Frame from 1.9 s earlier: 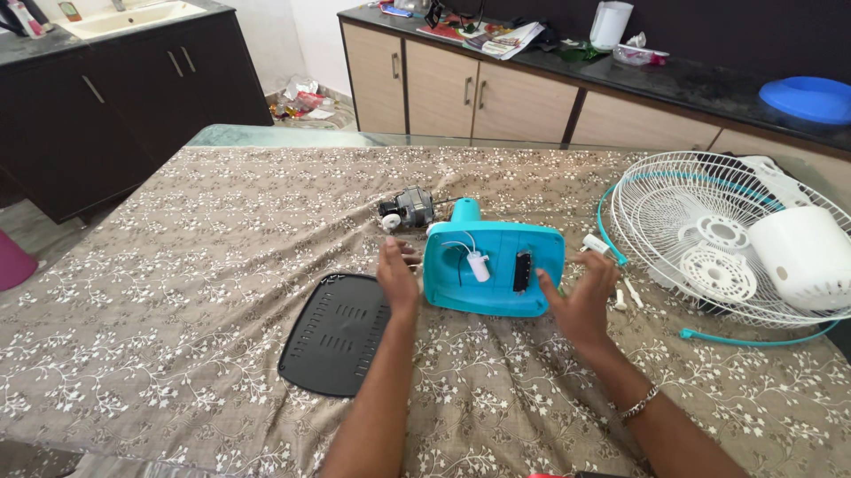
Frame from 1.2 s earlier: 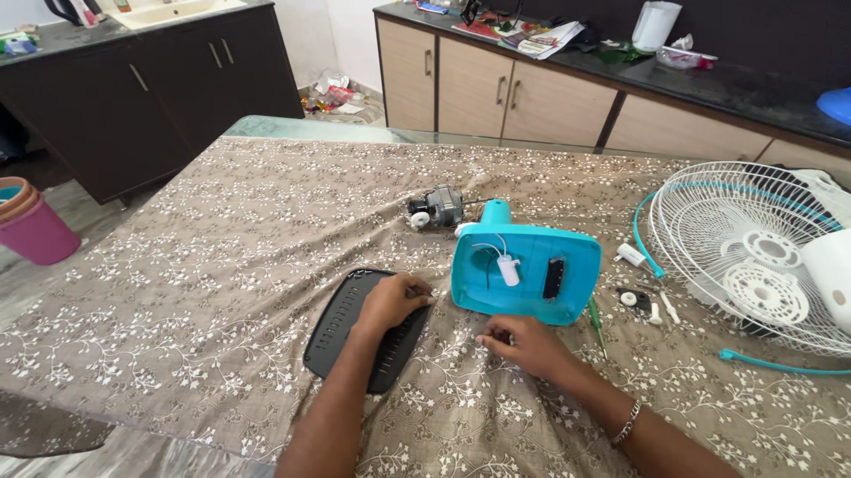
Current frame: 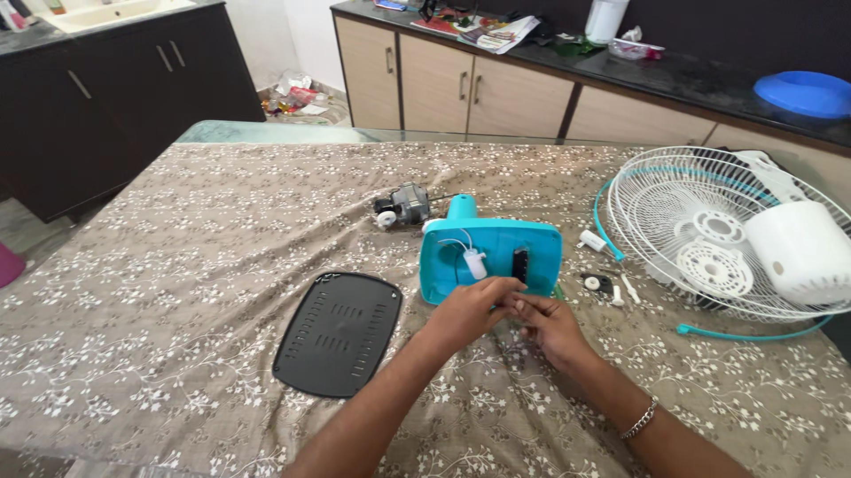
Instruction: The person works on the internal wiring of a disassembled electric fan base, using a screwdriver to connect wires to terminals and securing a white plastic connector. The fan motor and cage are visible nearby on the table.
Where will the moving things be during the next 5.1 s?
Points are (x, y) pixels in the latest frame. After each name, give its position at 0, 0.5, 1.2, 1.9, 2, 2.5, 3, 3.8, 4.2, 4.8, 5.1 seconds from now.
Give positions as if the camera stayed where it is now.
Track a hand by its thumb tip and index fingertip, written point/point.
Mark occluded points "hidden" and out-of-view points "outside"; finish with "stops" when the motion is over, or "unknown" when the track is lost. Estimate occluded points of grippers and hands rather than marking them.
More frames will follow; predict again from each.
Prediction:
left hand: (515, 313)/(519, 286) (526, 264)/(507, 252) (532, 263)/(516, 244) (529, 261)/(517, 253) (529, 261)/(517, 252) (532, 262)/(522, 252) (531, 270)/(520, 246) (531, 272)/(518, 255) (536, 263)/(519, 251) stops
right hand: (522, 304)/(510, 298) (547, 301)/(543, 300) (540, 304)/(538, 297) (534, 309)/(533, 298) (534, 309)/(532, 298) (533, 309)/(531, 299) (536, 306)/(533, 294) (537, 295)/(534, 284) (535, 292)/(532, 281) (535, 290)/(532, 282) (538, 285)/(535, 278)

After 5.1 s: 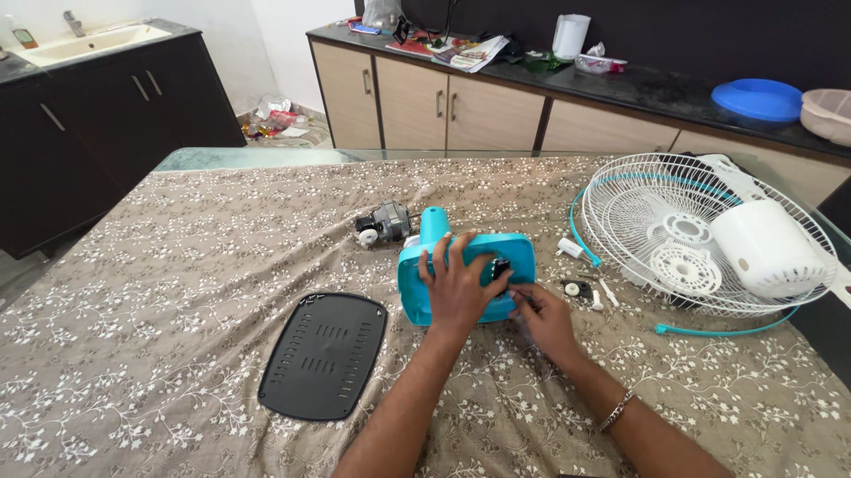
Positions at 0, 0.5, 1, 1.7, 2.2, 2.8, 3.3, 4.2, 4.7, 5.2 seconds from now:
left hand: (506, 269)/(488, 262) (502, 269)/(487, 267) (506, 267)/(490, 257) (402, 272)/(402, 264) (431, 285)/(413, 277) (517, 278)/(505, 262) (512, 276)/(506, 257) (493, 275)/(503, 257) (495, 274)/(500, 258) (500, 270)/(498, 256)
right hand: (515, 296)/(512, 289) (510, 297)/(507, 290) (517, 296)/(514, 286) (524, 294)/(527, 290) (525, 291)/(530, 286) (529, 298)/(530, 291) (525, 298)/(528, 291) (510, 274)/(513, 263) stops

